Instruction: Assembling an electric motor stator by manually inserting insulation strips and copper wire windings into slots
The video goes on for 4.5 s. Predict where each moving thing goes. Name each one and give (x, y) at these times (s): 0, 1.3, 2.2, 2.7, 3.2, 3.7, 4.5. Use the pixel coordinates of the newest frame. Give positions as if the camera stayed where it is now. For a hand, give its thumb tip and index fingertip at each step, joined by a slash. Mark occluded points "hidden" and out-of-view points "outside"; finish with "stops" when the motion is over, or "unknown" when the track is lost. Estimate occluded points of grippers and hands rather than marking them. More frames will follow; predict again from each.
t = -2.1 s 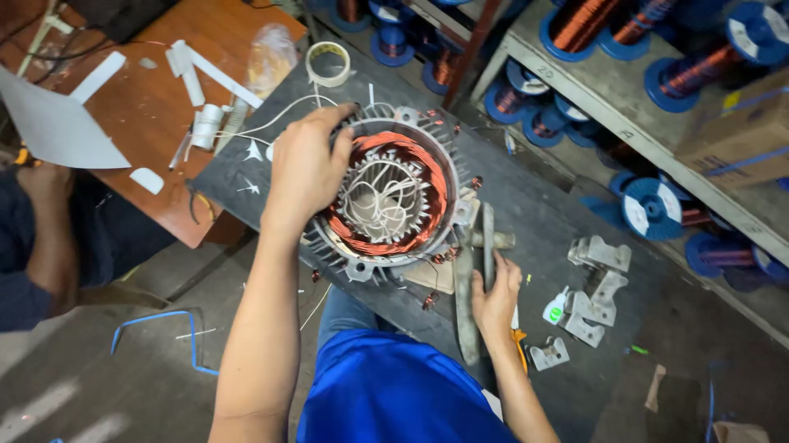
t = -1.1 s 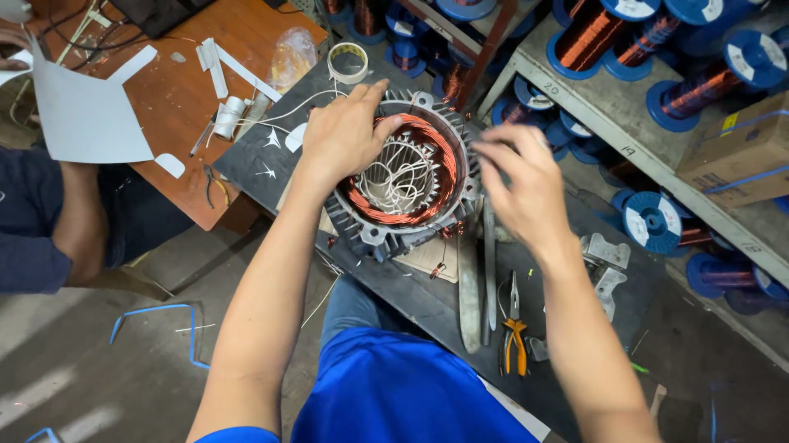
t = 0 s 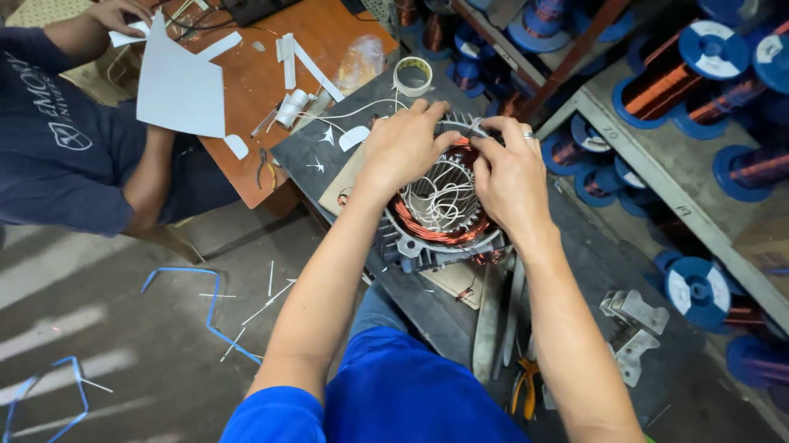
left hand: (455, 134)/(447, 108) (452, 138)/(446, 108) (449, 150)/(446, 110) (451, 132)/(449, 109) stops
right hand: (483, 156)/(472, 146) (487, 154)/(474, 147) (477, 156)/(479, 120) (476, 160)/(472, 144) (478, 164)/(476, 145) (476, 170)/(473, 144) (474, 170)/(473, 141)

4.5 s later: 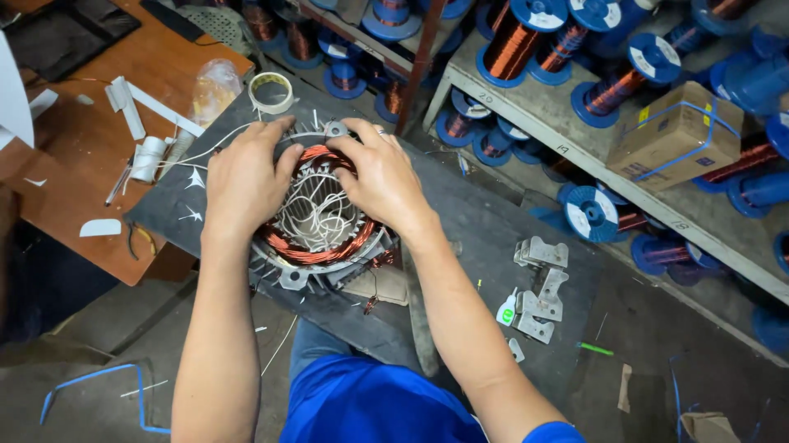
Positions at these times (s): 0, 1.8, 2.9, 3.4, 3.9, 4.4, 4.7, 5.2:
left hand: (298, 146)/(293, 120) outside (271, 402)/(283, 407) (182, 253)/(192, 243) (251, 194)/(258, 185) (240, 213)/(260, 201) (263, 237)/(258, 231) (191, 165)/(188, 158)
right hand: (342, 175)/(331, 146) (346, 179)/(336, 153) (349, 171)/(336, 152) (438, 138)/(431, 125) (427, 224)/(415, 191) (416, 209)/(390, 212) (400, 169)/(387, 188) (380, 117)/(375, 105)

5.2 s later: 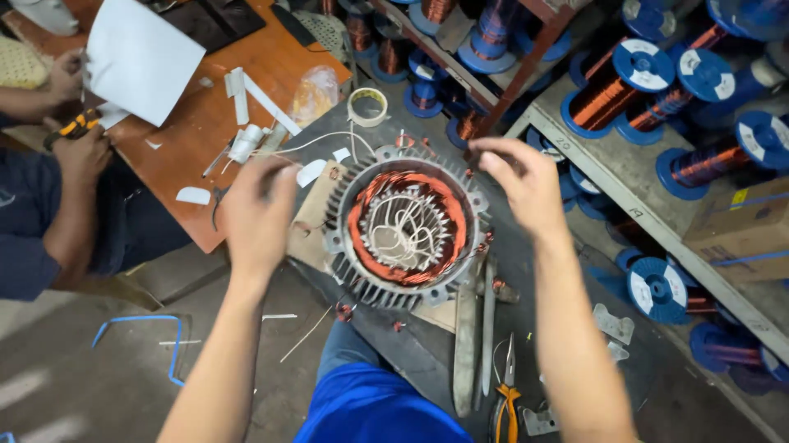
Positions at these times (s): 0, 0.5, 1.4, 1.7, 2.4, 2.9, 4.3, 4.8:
left hand: (303, 166)/(300, 159) (382, 193)/(381, 140) (386, 179)/(382, 140) stops
right hand: (480, 155)/(476, 142) (414, 193)/(410, 166) stops

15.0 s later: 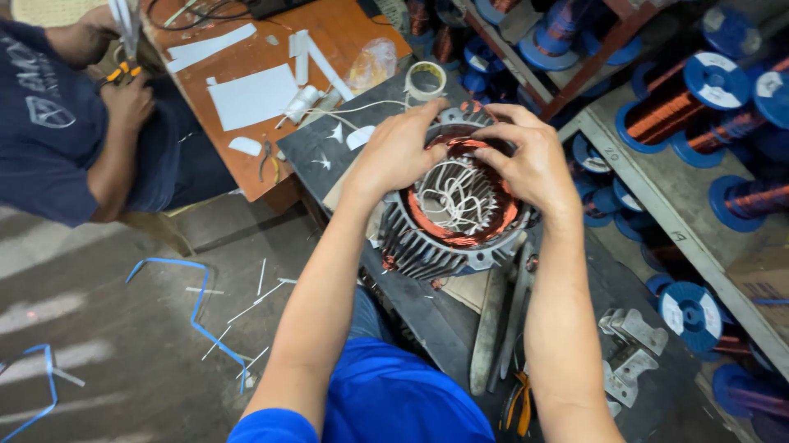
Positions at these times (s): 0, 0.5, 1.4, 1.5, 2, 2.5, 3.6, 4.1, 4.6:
left hand: (447, 148)/(447, 104) (444, 132)/(446, 106) (446, 142)/(447, 104) stops

